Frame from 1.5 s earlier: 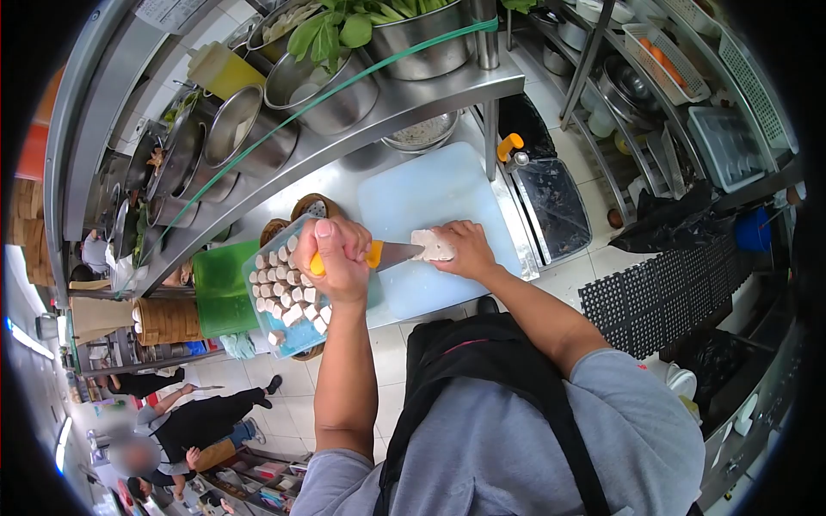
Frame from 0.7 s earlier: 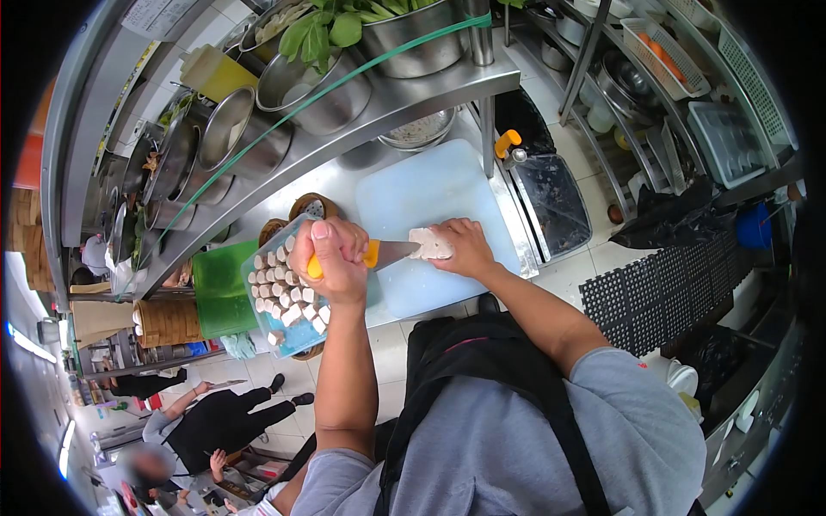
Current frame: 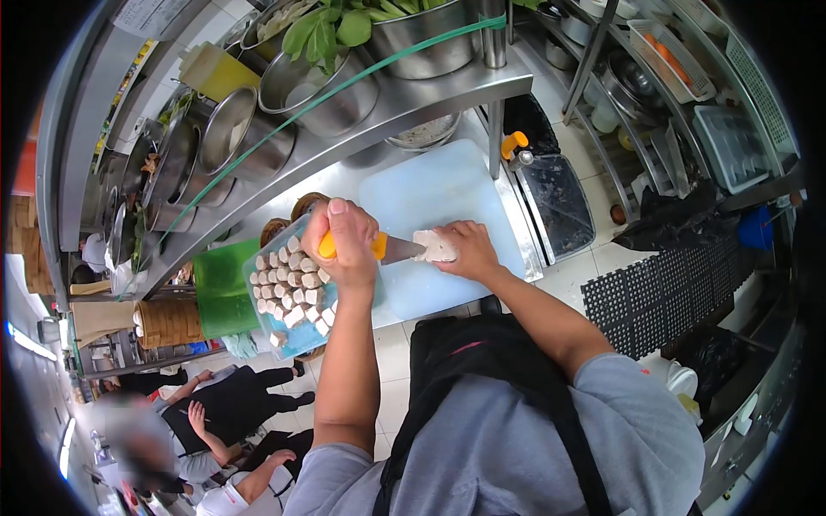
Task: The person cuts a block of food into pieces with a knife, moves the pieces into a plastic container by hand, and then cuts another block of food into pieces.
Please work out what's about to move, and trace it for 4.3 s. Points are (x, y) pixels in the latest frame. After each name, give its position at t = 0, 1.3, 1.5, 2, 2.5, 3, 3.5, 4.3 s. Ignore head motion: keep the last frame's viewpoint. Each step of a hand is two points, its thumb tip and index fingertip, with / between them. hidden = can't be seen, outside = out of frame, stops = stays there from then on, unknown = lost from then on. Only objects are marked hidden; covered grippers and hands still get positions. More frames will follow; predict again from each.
knife with yellow handle: (382, 246) (371, 296) (344, 292) (370, 259) (372, 253) (389, 242) (373, 251) hidden
left hand: (336, 201)/(352, 229) (322, 326)/(335, 332) (288, 321)/(308, 329) (321, 245)/(334, 268) (321, 236)/(334, 261) (352, 218)/(363, 245) (318, 238)/(331, 262) unknown

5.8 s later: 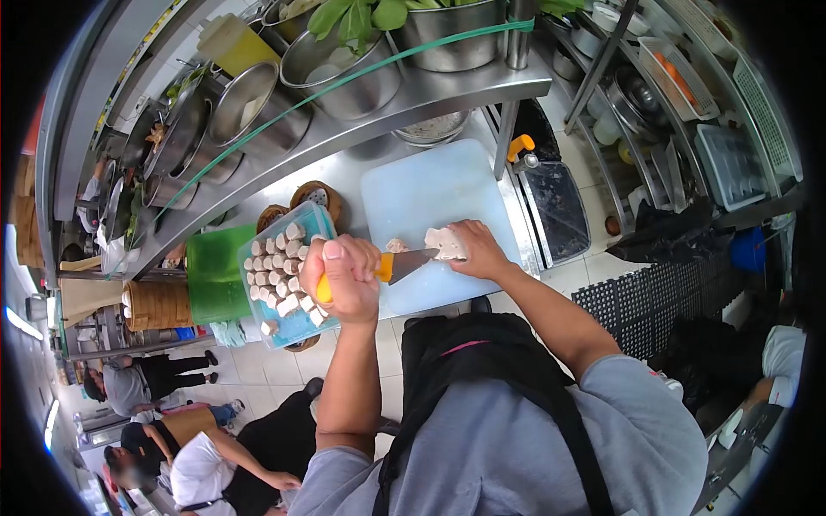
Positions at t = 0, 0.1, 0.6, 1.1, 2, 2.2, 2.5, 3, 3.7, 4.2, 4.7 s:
knife with yellow handle: (390, 267) (397, 267) (411, 266) (417, 256) (427, 238) (426, 251) (382, 260) (416, 250) (420, 247) (422, 264) (433, 261)
left hand: (330, 243)/(343, 271) (343, 244)/(354, 271) (363, 245)/(372, 272) unknown

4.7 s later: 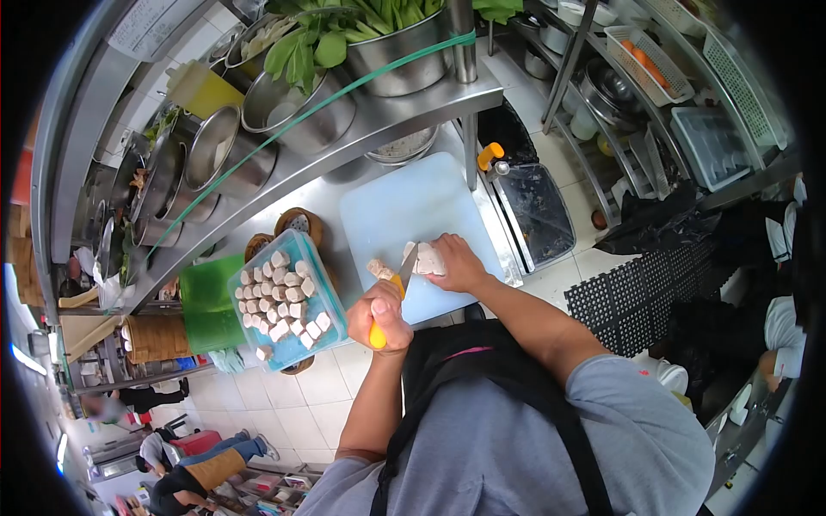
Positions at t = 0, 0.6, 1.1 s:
knife with yellow handle: (401, 281) (367, 282) (390, 295)
left hand: (381, 301)/(389, 311) (309, 288)/(322, 303) (353, 310)/(364, 318)

